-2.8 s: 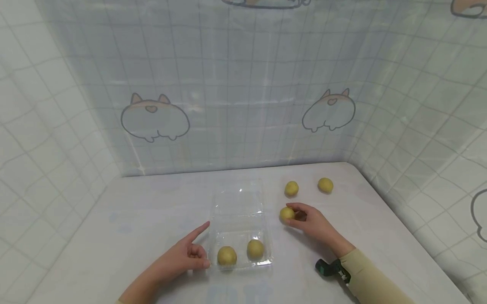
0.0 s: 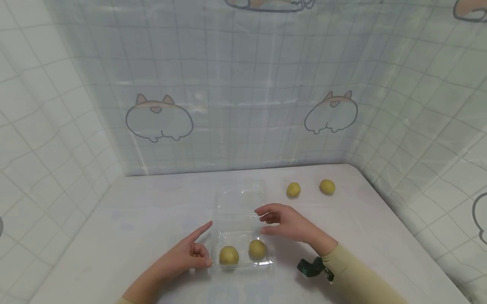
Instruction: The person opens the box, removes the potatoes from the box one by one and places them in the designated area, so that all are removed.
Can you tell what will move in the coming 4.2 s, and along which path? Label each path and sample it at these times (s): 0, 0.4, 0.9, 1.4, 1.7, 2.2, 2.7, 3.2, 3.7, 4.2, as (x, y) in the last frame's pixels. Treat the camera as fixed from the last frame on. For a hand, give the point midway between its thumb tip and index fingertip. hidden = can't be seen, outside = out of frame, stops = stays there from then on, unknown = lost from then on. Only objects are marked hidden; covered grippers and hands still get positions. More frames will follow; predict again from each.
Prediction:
small yellow potato: (257, 249) (257, 249) (257, 249) (253, 243) (251, 243) (249, 236) (250, 228) (261, 220) (277, 216) (289, 214)
right hand: (252, 224) (248, 233) (249, 245) (245, 247) (243, 247) (239, 240) (241, 232) (252, 224) (269, 219) (282, 216)

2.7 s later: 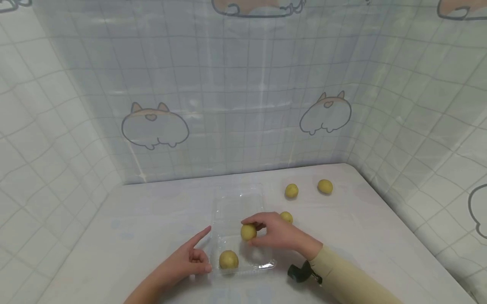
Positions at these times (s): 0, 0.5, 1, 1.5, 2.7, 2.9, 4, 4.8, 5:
small yellow potato: (248, 231) (259, 223) (275, 218) (287, 216) (310, 213) stops
right hand: (239, 235) (250, 226) (267, 221) (279, 218) (302, 213) stops

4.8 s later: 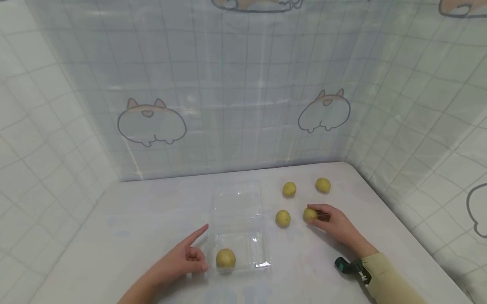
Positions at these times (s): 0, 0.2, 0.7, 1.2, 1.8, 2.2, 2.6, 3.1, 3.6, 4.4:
right hand: (303, 216) (303, 215) (303, 213) (307, 206) (288, 201) (273, 202) (259, 209) (246, 218) (233, 228) (223, 250)

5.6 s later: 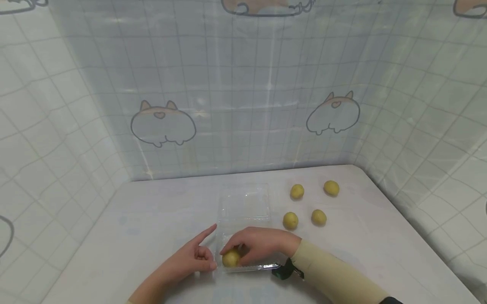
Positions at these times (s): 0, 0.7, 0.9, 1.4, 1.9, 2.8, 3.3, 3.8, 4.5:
small yellow potato: (231, 258) (230, 249) (233, 246) (245, 233) (267, 218) (304, 206) (319, 204) (330, 206) (340, 210)
right hand: (224, 262) (223, 254) (225, 250) (238, 237) (261, 222) (298, 209) (313, 208) (325, 209) (335, 211)

